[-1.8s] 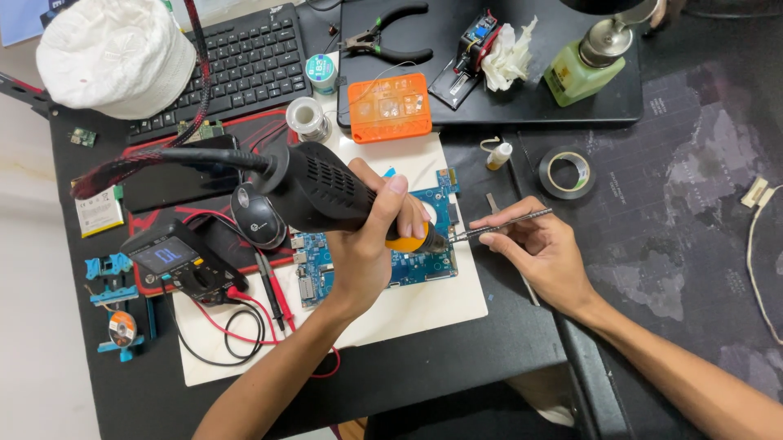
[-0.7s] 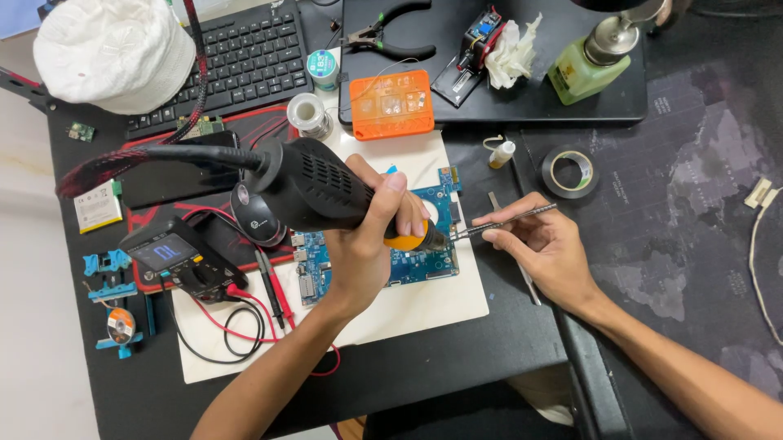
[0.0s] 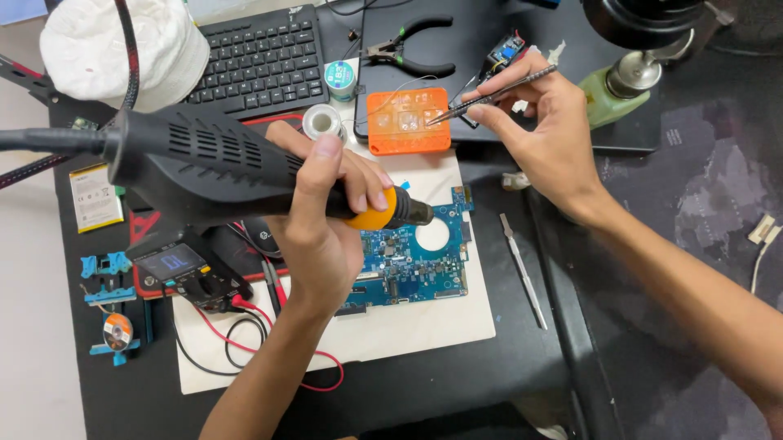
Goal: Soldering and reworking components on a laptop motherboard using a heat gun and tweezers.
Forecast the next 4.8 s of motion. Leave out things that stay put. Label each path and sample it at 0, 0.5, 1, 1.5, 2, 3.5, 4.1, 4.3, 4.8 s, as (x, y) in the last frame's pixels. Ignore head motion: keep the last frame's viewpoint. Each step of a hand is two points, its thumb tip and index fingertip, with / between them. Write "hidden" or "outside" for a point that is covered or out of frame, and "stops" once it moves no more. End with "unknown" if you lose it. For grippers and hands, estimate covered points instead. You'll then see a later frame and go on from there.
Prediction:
black heat gun with orange collar: (245, 169) (246, 168) (280, 176) (359, 194) (366, 202) stops
metal tweezers: (492, 95) (470, 92) (560, 96) (548, 235) (534, 239) (522, 245) stops
left hand: (325, 141)/(324, 169) (329, 146)/(325, 169) (359, 161)/(352, 184) (431, 193)/(412, 206) (432, 197)/(415, 211) (437, 201)/(420, 216) stops
right hand: (475, 111)/(485, 94) (456, 105)/(467, 91) (521, 120)/(545, 100) (534, 244)/(549, 228) (521, 251)/(527, 234) (508, 259)/(511, 244) stops

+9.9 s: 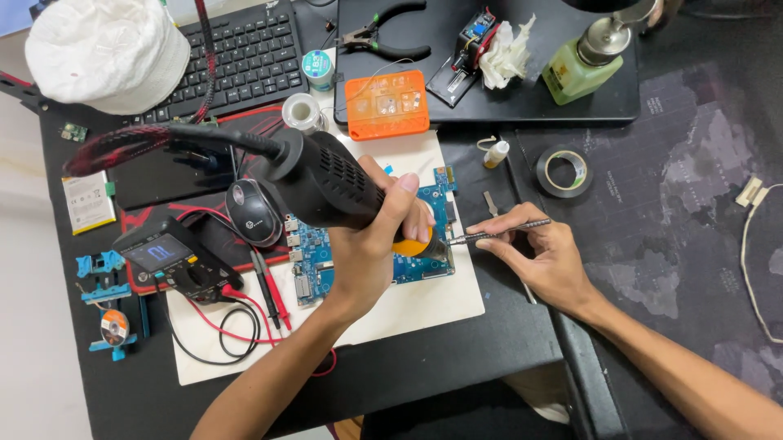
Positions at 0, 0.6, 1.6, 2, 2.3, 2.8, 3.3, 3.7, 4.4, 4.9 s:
black heat gun with orange collar: (343, 187) (340, 191) (308, 186) (246, 174) (245, 173) (259, 175) (251, 217) (329, 209) (324, 203) (331, 200)
metal tweezers: (499, 231) (500, 231) (506, 218) (476, 104) (435, 76) (432, 79) (536, 119) (525, 215) (525, 220) (520, 221)
left hand: (408, 181)/(392, 200) (407, 184)/(392, 202) (385, 173)/(370, 194) (329, 155)/(321, 177) (326, 154)/(316, 176) (336, 159)/(329, 181) (332, 190)/(325, 212) (401, 191)/(388, 209) stops
right hand: (484, 246)/(486, 231) (485, 247)/(485, 232) (492, 231)/(495, 217) (451, 125)/(460, 107) (424, 92)/(430, 77) (421, 95)/(429, 79) (508, 140)/(525, 119) (518, 224)/(525, 207) (515, 231)/(522, 214) (513, 232)/(520, 216)

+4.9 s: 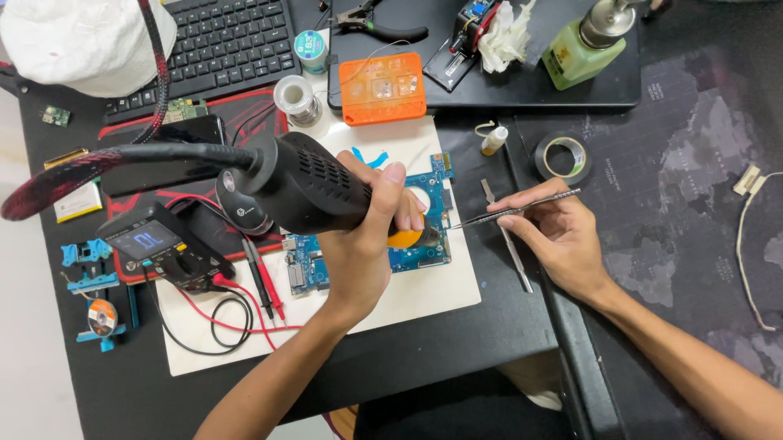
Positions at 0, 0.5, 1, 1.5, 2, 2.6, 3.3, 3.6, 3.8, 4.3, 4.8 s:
metal tweezers: (515, 209) (516, 209) (515, 209) (514, 211) (514, 210) (506, 221) (498, 224) stops
right hand: (508, 220)/(515, 203) (509, 219)/(515, 204) (507, 221)/(514, 204) (506, 222)/(514, 205) (507, 221)/(514, 204) (495, 235)/(503, 219) (484, 239)/(488, 223) stops

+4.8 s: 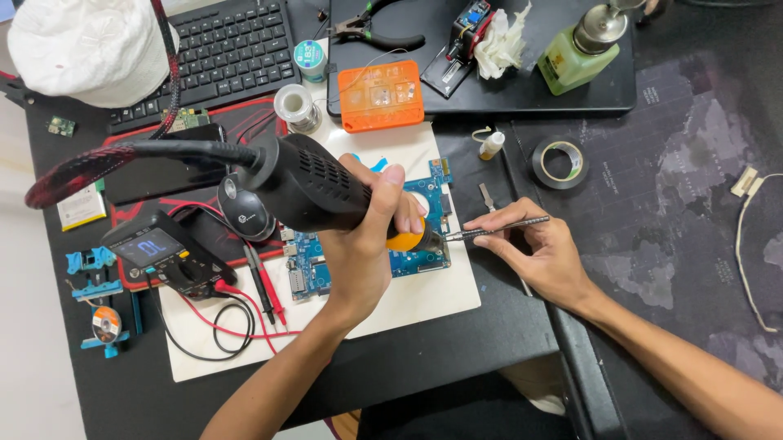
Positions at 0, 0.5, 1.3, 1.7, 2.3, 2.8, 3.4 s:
black heat gun with orange collar: (324, 188) (317, 186) (322, 187) (323, 186) (290, 182) (193, 199) (184, 195)
metal tweezers: (497, 227) (497, 227) (496, 228) (496, 227) (500, 221) (449, 90) (425, 68)
left hand: (394, 173)/(379, 194) (392, 172)/(377, 195) (394, 174)/(381, 193) (392, 173)/(378, 194) (369, 165)/(356, 190) (289, 167)/(286, 192) (274, 161)/(271, 189)
right hand: (483, 243)/(485, 228) (484, 243)/(487, 227) (482, 242)/(484, 227) (481, 243)/(485, 228) (489, 235)/(493, 221) (435, 113)/(442, 94) (413, 83)/(424, 68)

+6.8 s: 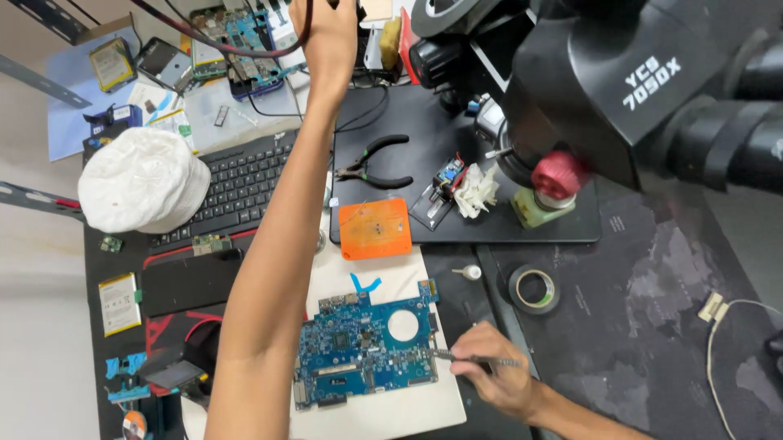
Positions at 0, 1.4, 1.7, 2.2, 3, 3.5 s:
metal tweezers: (480, 359) (535, 324) (531, 296) (515, 319) (583, 293) (566, 305)
crumpled white tissue: (477, 189) (439, 283) (442, 319) (456, 347) (436, 264) (443, 266)
left hand: outside/(344, 2) (422, 257)/(424, 250) (452, 303)/(452, 272) (475, 340)/(465, 311) (430, 267)/(435, 235) (448, 296)/(445, 279)
right hand: (452, 369)/(464, 353) (522, 340)/(503, 344) (494, 309)/(488, 287) (481, 328)/(473, 311) (547, 287)/(544, 269) (536, 294)/(531, 278)

